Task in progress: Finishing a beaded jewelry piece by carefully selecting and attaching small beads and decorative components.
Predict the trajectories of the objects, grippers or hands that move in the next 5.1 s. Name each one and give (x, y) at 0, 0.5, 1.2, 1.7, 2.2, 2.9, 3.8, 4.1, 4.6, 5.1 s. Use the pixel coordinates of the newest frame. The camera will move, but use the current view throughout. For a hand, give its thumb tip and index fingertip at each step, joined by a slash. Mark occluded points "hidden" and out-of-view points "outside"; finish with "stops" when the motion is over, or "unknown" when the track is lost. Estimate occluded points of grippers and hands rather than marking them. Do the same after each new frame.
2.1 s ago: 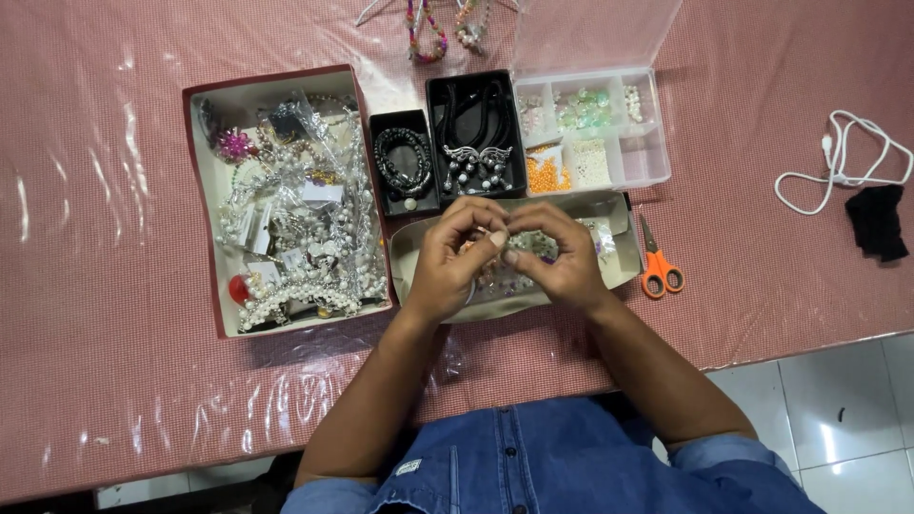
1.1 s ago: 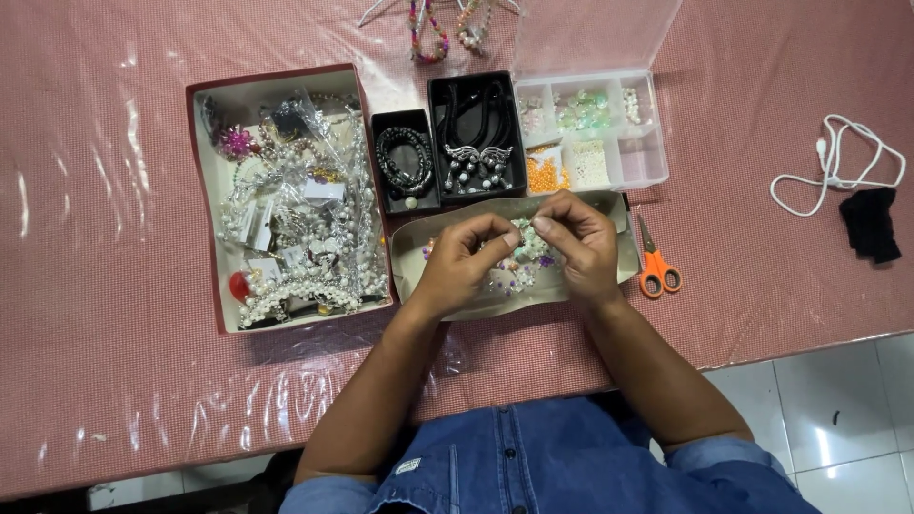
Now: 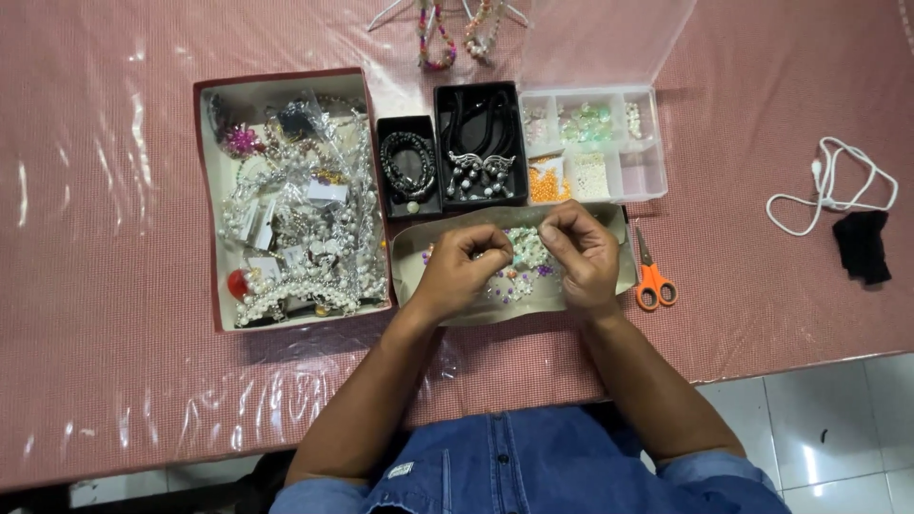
pale green and white beaded necklace: (527, 250) (526, 257) (519, 260) (491, 261) (485, 241) (516, 261) (529, 238) (523, 244) stops
left hand: (510, 257)/(517, 260) (522, 255)/(528, 236) (497, 225)/(507, 218) (446, 216)/(457, 202) (349, 199)/(355, 182) (517, 279)/(530, 235) (514, 268)/(513, 232) (502, 237)/(518, 218) (498, 233)/(518, 216) (507, 236)/(510, 240)
right hand: (544, 228)/(541, 237) (534, 231)/(534, 237) (529, 235)/(520, 216) (487, 276)/(491, 262) (560, 253)/(549, 237) (526, 270)/(514, 247) (558, 242)/(564, 220) (525, 254)/(520, 222) (511, 239)/(524, 247) (510, 247)/(532, 258)

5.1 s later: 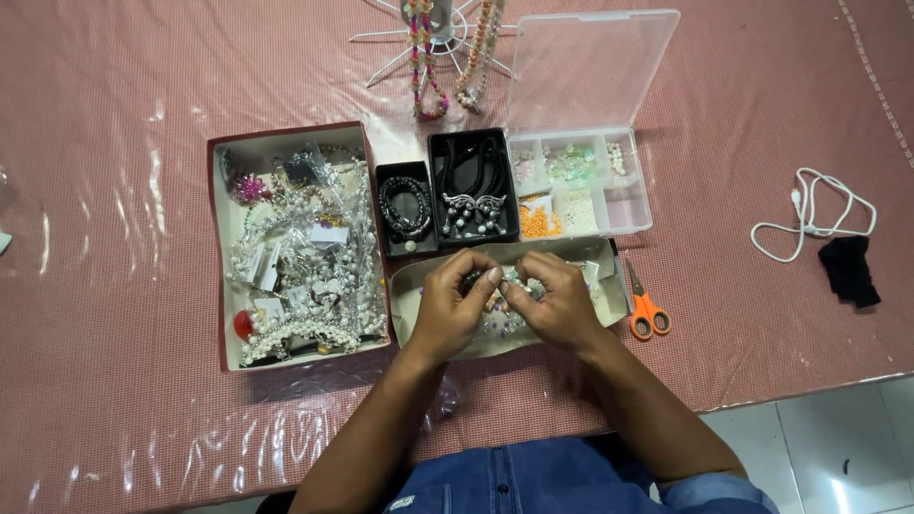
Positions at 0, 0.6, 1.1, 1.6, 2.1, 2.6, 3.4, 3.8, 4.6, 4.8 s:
left hand: (499, 273)/(502, 277) (495, 271)/(498, 278) (504, 269)/(517, 266) (479, 268)/(481, 217) (505, 279)/(512, 276) (506, 284)/(511, 284) (502, 277)/(506, 273) (499, 277)/(502, 275) stops
right hand: (504, 283)/(525, 293) (502, 283)/(507, 272) (505, 282)/(507, 279) (497, 283)/(494, 269) (504, 266)/(507, 274) (503, 270)/(504, 276) (506, 296)/(511, 216) (503, 296)/(510, 219) (499, 286)/(498, 275) (499, 287)/(505, 285)

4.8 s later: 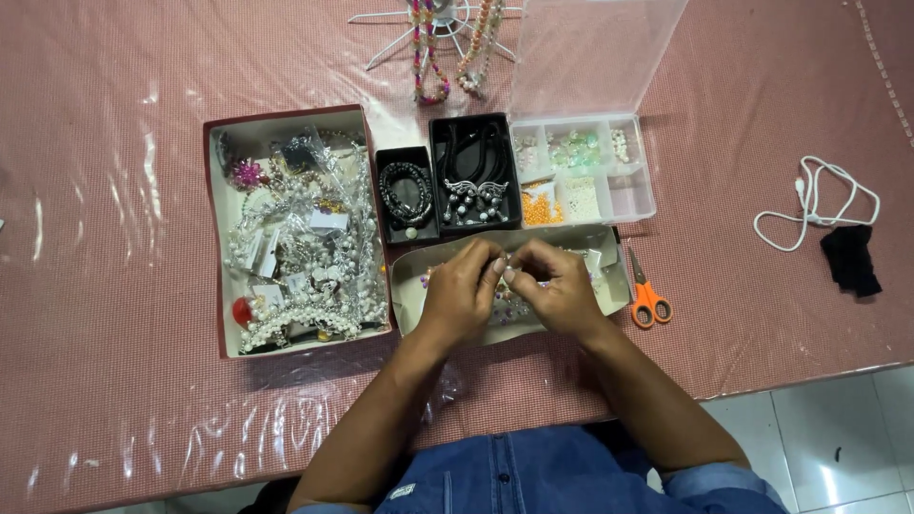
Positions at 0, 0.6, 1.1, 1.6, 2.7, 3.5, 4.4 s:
left hand: (500, 263)/(503, 265) (504, 262)/(513, 254) (505, 264)/(506, 270) (504, 264)/(505, 272) (505, 262)/(511, 226) (510, 277)/(519, 282) (527, 275)/(523, 277)
right hand: (500, 273)/(506, 272) (506, 269)/(508, 269) (509, 270)/(509, 247) (519, 258)/(518, 261) (522, 248)/(524, 258) (527, 252)/(529, 262) (526, 253)/(526, 265)

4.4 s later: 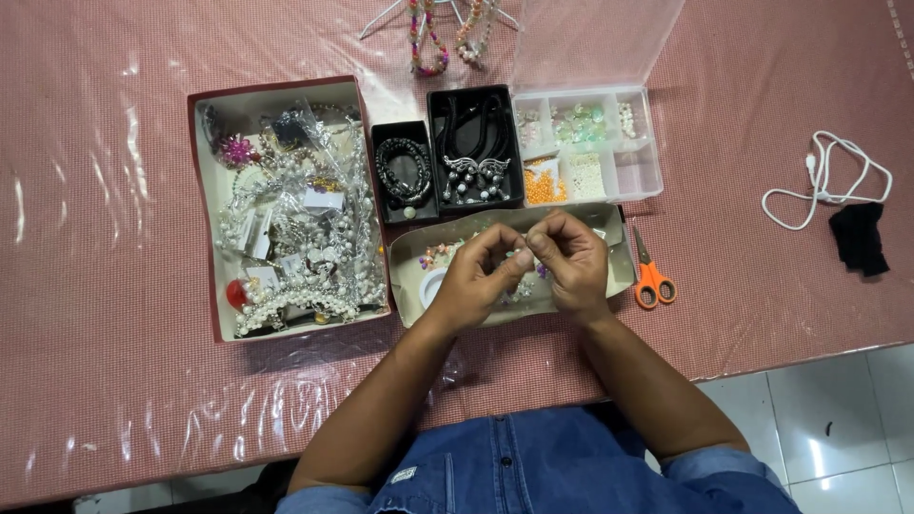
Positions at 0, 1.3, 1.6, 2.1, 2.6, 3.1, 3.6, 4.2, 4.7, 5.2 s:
pale green and white beaded necklace: (523, 274) (521, 272) (520, 270) (524, 265) (517, 259) (519, 268) (516, 270) (506, 268) (504, 269) (514, 273)
orange-handled scissors: (648, 271) (648, 271) (648, 271) (648, 271) (648, 271) (648, 271) (648, 271) (651, 272) (660, 277) (569, 259)
left hand: (531, 255)/(527, 256) (520, 256)/(527, 250) (522, 262)/(524, 255) (527, 250)/(531, 229) (522, 255)/(510, 249) (514, 245)/(516, 237) (518, 246)/(521, 238) (500, 241)/(507, 235) (497, 240)/(506, 236) (517, 239)/(521, 234)
right hand: (530, 232)/(530, 244) (520, 240)/(523, 246) (521, 238)/(524, 247) (529, 229)/(528, 239) (530, 227)/(530, 234) (529, 233)/(526, 241) (567, 236)/(572, 219) (655, 296)/(667, 277) (665, 294)/(670, 277) (571, 282)/(575, 247)

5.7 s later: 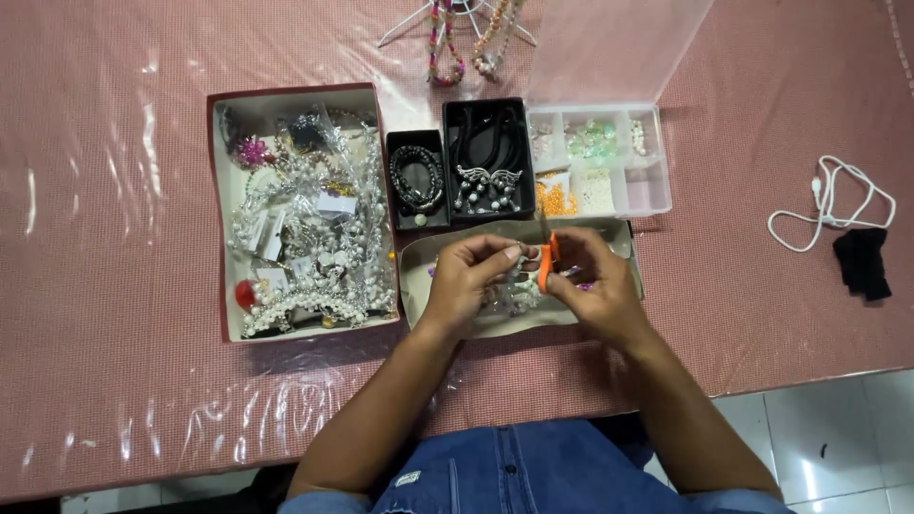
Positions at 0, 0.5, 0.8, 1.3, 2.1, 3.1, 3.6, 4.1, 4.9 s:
orange-handled scissors: (547, 253) (567, 268) (567, 263) (570, 267) (574, 262) (569, 272) (555, 284) (536, 300) (533, 293)
left hand: (524, 249)/(527, 242) (523, 256)/(527, 247) (524, 258)/(527, 248) (523, 258)/(526, 248) (526, 263)/(529, 255) (521, 259)/(528, 253) (518, 254)/(525, 253) (511, 243)/(518, 243) (505, 245)/(511, 245)
right hand: (543, 280)/(552, 234) (580, 290)/(567, 251) (581, 284)/(567, 248) (582, 283)/(568, 252) (589, 274)/(575, 254) (584, 289)/(572, 262) (571, 324)/(562, 274) (554, 336)/(525, 300) (548, 324)/(519, 300)

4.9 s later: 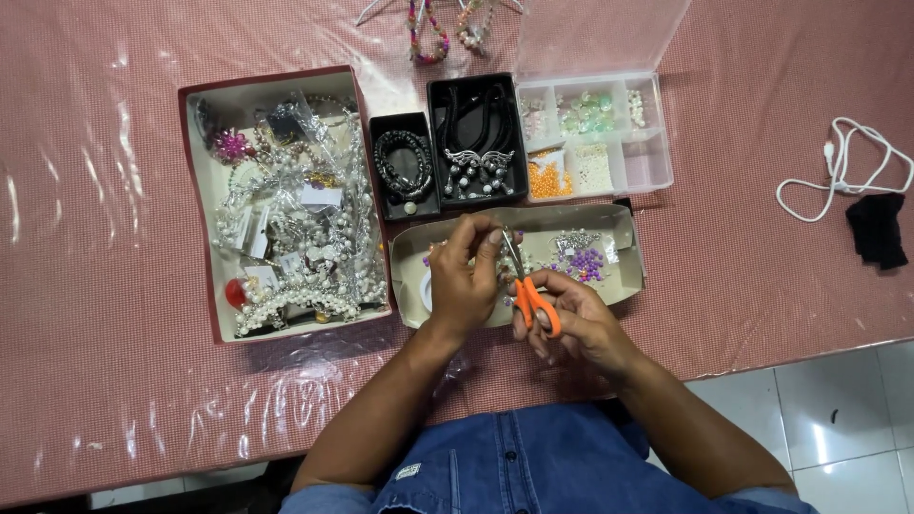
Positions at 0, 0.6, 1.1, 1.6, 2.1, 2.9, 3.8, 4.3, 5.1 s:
pale green and white beaded necklace: (507, 261) (506, 260) (506, 261) (510, 263) (512, 263) (515, 262) (490, 250) (515, 252) (544, 268)
orange-handled scissors: (524, 284) (520, 278) (525, 276) (533, 280) (536, 278) (622, 252) (696, 249) stops
left hand: (495, 234)/(501, 233) (493, 234)/(499, 233) (495, 233)/(504, 235) (504, 239)/(513, 241) (503, 244)/(514, 244) (504, 246)/(517, 242) (444, 250)/(452, 244) (466, 279)/(466, 266) (496, 254)/(490, 244)
right hand: (542, 315)/(513, 289) (532, 311)/(509, 280) (535, 309)/(516, 283) (547, 308)/(526, 287) (551, 306)/(532, 285) (615, 268)/(634, 236) (524, 259)/(504, 255) (595, 218)/(578, 210) (579, 228)/(576, 209)

